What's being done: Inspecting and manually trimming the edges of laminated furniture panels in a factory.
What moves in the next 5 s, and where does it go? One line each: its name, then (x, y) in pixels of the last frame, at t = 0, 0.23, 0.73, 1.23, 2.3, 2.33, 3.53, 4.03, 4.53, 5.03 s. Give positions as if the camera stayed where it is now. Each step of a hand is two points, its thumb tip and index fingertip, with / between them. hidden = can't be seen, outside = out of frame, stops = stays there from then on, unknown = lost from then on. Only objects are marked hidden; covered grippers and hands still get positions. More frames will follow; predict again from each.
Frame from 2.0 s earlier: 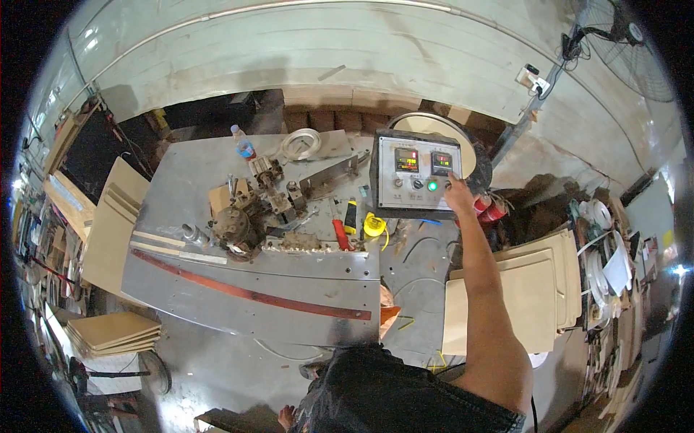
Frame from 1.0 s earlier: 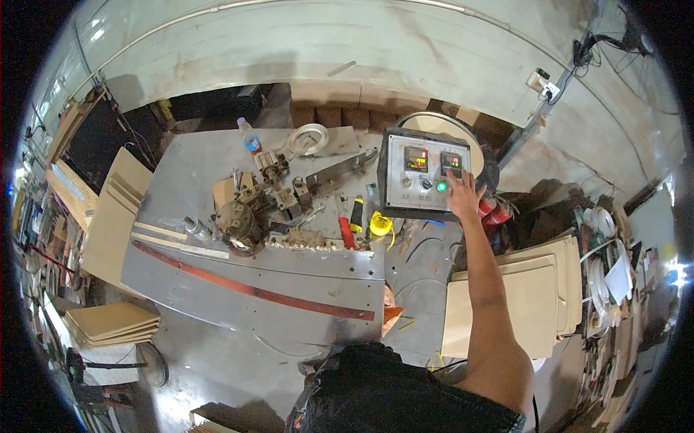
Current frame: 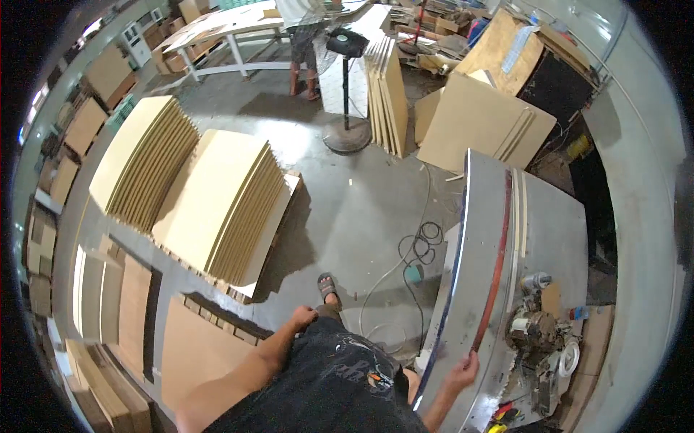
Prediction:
cream laminated panel: (397, 100) (397, 100) (397, 100) (397, 100) (397, 100) (397, 100) (389, 94) (402, 91) (421, 107) (414, 132)
left hand: (315, 313)/(312, 315) (296, 292)/(296, 296) (319, 236)/(318, 239) (344, 200)/(344, 199) (338, 189)/(335, 193) (334, 186)/(331, 190) (336, 143)/(336, 149) (333, 137)/(332, 142) (325, 133)/(324, 137) (378, 121)/(380, 120)
right hand: (465, 359)/(473, 355) (411, 315)/(418, 310) (389, 336)/(387, 336) (401, 315)/(404, 320) (392, 278)/(389, 281) (392, 271)/(390, 274) (369, 88)/(381, 93) (399, 89)/(409, 87) (423, 94)/(430, 100) (418, 100)/(422, 107)

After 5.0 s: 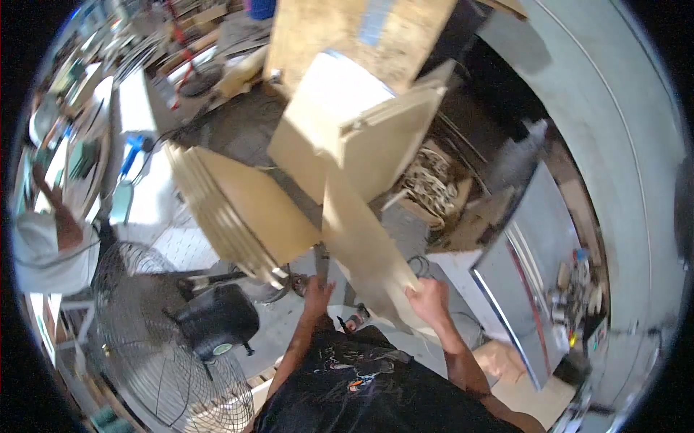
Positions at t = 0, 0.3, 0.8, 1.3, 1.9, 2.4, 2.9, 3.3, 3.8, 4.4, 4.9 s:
cream laminated panel: (367, 254) (407, 317) (487, 352) (600, 341) (602, 336) (590, 272) (541, 273) (541, 266) (564, 244) (580, 236) (579, 243)
left hand: (329, 289)/(321, 279) (376, 248)/(376, 244) (513, 286)/(488, 277) (551, 217)/(540, 213) (567, 192)/(553, 184) (500, 213)/(498, 225) (471, 214)/(472, 236) (466, 184)/(459, 189) (569, 100)/(563, 91) (579, 100)/(568, 111) (585, 109)/(581, 110)
right hand: (404, 287)/(412, 286) (442, 367)/(451, 368) (481, 421)/(498, 418) unknown

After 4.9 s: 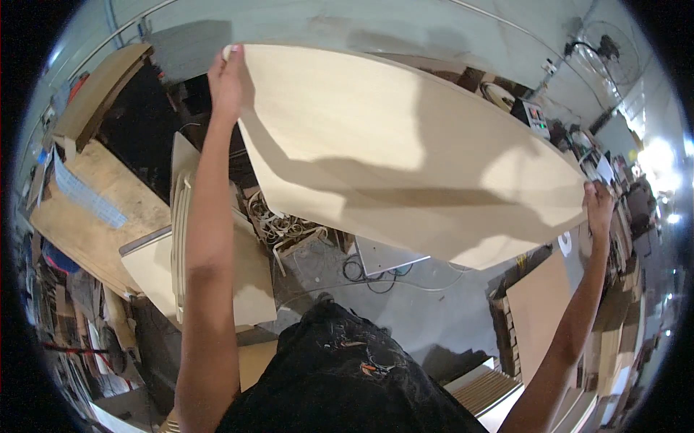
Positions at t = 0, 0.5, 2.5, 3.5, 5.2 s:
cream laminated panel: (401, 157) (402, 156) (410, 278) (377, 313) (356, 223)
left hand: (238, 44)/(243, 46) (228, 38)/(236, 39) (184, 186)/(193, 178) unknown
right hand: (585, 183)/(588, 189) (588, 170)/(589, 175) (570, 304)/(565, 287) (461, 372)/(457, 361) (375, 322)/(364, 321)

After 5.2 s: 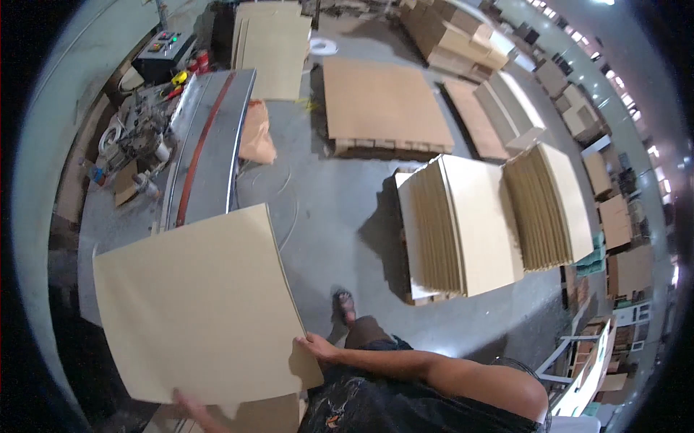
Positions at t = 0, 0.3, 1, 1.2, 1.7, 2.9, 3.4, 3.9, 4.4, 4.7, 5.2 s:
cream laminated panel: (201, 309) (207, 299) (206, 290) (205, 291) (198, 279) (200, 301) (186, 305) (183, 307) (182, 304) (180, 312) (207, 283)
left hand: (181, 382)/(179, 375) (234, 388)/(237, 377) (263, 391)/(264, 392) (258, 396)/(263, 397) (256, 412)/(264, 413) (187, 241)/(161, 244) (202, 235)/(172, 240) (202, 230)/(173, 236) (189, 223)/(164, 237) (192, 218)/(165, 233) (184, 366)/(187, 371)
right hand: (302, 329)/(301, 333) (294, 349)/(289, 343) (299, 320)/(279, 297) (291, 296)/(274, 273) (283, 282)/(272, 256) (258, 231)/(251, 214) (253, 201)/(251, 198) (256, 195)/(256, 190) (283, 229)/(278, 218) (282, 284)/(287, 293) (314, 186)/(323, 197)

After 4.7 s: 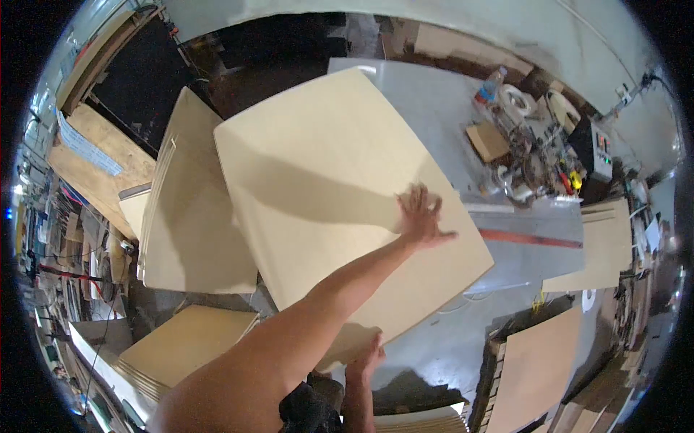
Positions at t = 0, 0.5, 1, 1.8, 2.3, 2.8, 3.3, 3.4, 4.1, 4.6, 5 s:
cream laminated panel: (342, 206) (375, 237) (362, 222) (355, 211) (352, 205) (350, 209) (353, 232) (354, 231) (343, 199) (337, 196) (331, 224)
cream edge banding strip: hidden hidden hidden hidden (319, 126) (259, 178) (246, 190) (235, 198) (308, 171) (278, 195) (200, 278)
left hand: (452, 230)/(432, 190) (273, 193)/(264, 188) (267, 202)/(268, 207) (329, 114)/(334, 122) (311, 121)/(318, 127) (227, 181)/(233, 188) (188, 210)/(185, 207) (208, 206)/(203, 196) (299, 181)/(301, 183) (281, 203)/(288, 196) (168, 284)/(176, 280)
right hand: (379, 334)/(366, 333) (471, 348)/(459, 355) (378, 210)/(407, 196) (351, 167)/(385, 155) (353, 167)/(387, 156) (354, 167)/(388, 155) (364, 162)/(394, 147) (366, 161)/(395, 147) (350, 120)/(384, 116) stops

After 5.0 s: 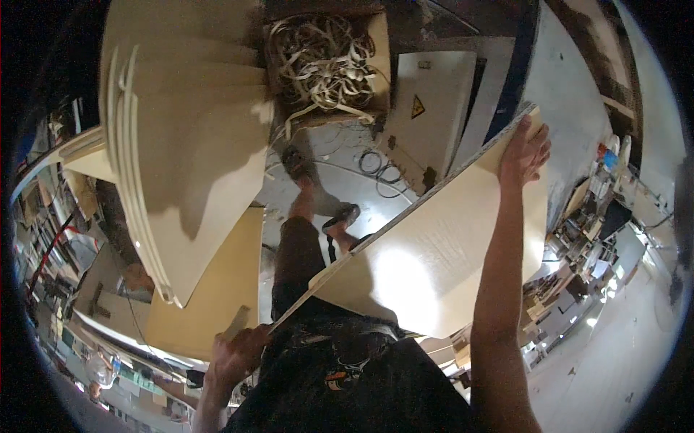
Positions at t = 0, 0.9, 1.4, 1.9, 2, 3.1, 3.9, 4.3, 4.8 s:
cream laminated panel: (445, 249) (465, 230) (486, 222) hidden hidden (471, 247) (461, 234) (466, 244) (475, 251)
cream edge banding strip: (287, 314) (351, 205) (385, 129) (351, 209) (341, 216) hidden hidden hidden hidden
left hand: (256, 341)/(261, 331) (366, 214)/(360, 204) (404, 150)/(401, 143) (383, 181)/(372, 169) (365, 191)/(356, 179) (377, 209)/(394, 179) (377, 231)/(374, 226) (407, 198)/(391, 189) (403, 194)/(400, 183)
right hand: (525, 117)/(547, 128) (512, 145)/(537, 152) (506, 151)/(533, 159) unknown

